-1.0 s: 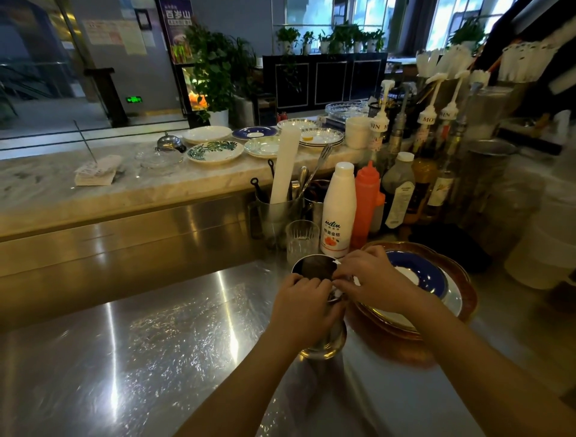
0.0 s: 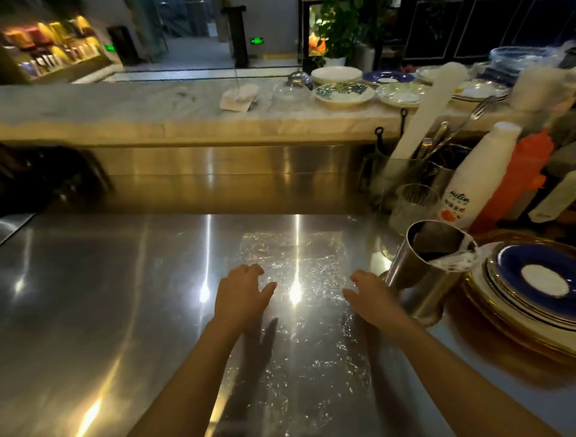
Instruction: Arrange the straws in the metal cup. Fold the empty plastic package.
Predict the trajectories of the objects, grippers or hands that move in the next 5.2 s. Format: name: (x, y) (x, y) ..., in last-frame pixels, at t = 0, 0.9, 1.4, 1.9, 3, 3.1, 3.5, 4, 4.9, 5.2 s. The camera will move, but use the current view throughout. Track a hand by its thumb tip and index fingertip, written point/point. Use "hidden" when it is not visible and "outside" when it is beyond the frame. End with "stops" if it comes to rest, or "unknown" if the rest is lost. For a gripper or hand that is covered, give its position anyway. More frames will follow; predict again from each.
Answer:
clear plastic package: (301, 329) (286, 308) (277, 304) (278, 324) (262, 314) (258, 304) (266, 248) (289, 252) (310, 280) (309, 304)
left hand: (275, 278)/(263, 267) (235, 290)/(232, 289) (222, 294)/(226, 293) (211, 291)/(217, 286) (244, 249)/(250, 238) (245, 242)/(250, 233) (185, 210)/(205, 219) (264, 254)/(266, 257) (266, 258)/(271, 254) (239, 284)/(251, 285)
right hand: (343, 287)/(349, 278) (335, 279)/(341, 283) (334, 286)/(335, 285) (352, 283)/(341, 283) (297, 281)/(290, 248) (300, 287)/(292, 268) (319, 252)/(317, 246) (336, 250)/(331, 245) (359, 260)/(351, 257) (365, 264)/(356, 269)

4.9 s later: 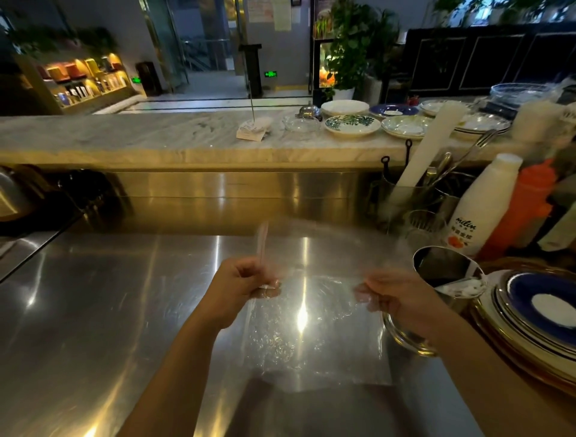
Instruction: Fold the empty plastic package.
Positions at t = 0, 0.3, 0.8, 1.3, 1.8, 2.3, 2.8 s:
clear plastic package: (317, 302) (316, 326) (325, 345) (303, 311) (306, 327) (305, 308) (308, 308)
left hand: (275, 279)/(280, 275) (248, 304)/(260, 305) (322, 326)/(318, 296) (284, 294)/(283, 289) (292, 309)/(271, 289) (285, 302)/(287, 297) (297, 303)/(288, 293)
right hand: (365, 284)/(357, 280) (371, 288)/(362, 292) (337, 301)/(305, 275) (330, 294)/(329, 260) (322, 308)/(330, 276) (325, 290)/(329, 272) (320, 292)/(322, 290)

